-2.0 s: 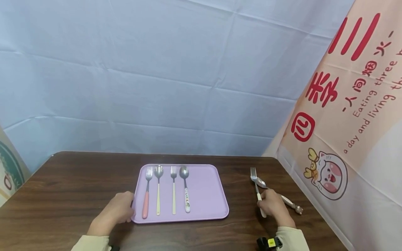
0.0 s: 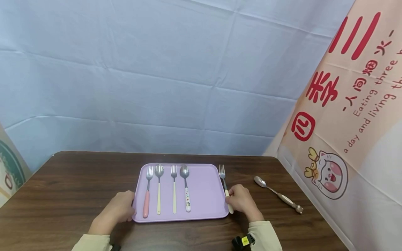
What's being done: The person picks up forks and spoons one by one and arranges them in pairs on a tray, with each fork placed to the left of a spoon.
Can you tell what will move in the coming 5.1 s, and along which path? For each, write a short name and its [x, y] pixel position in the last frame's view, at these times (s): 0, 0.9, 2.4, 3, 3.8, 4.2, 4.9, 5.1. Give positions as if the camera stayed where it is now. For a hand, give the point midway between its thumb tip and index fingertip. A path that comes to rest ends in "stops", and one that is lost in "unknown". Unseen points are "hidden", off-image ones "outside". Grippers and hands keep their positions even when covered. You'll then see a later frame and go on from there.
fork with thick cream handle: [226, 189] [215, 189] [202, 189] stops
right hand: [234, 199] [224, 198] [210, 199] [208, 200] [208, 195] [209, 196] [215, 196] [223, 195]

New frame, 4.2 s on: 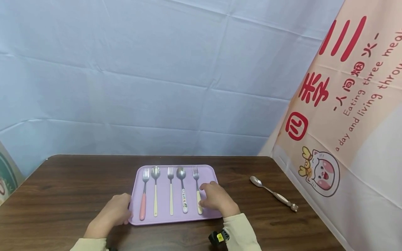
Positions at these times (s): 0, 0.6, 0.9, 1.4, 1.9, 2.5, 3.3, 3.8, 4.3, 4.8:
right hand: [205, 197] [212, 196] [220, 195] [238, 193] [253, 191] [270, 190] unknown

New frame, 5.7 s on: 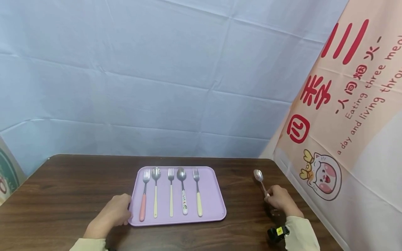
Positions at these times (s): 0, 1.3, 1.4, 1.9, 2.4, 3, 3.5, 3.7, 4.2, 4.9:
spoon with bear-tipped handle: [266, 194] [239, 193] [237, 193] [226, 191] [218, 191] [211, 191] stops
right hand: [272, 199] [243, 198] [241, 198] [230, 195] [222, 195] [214, 196] stops

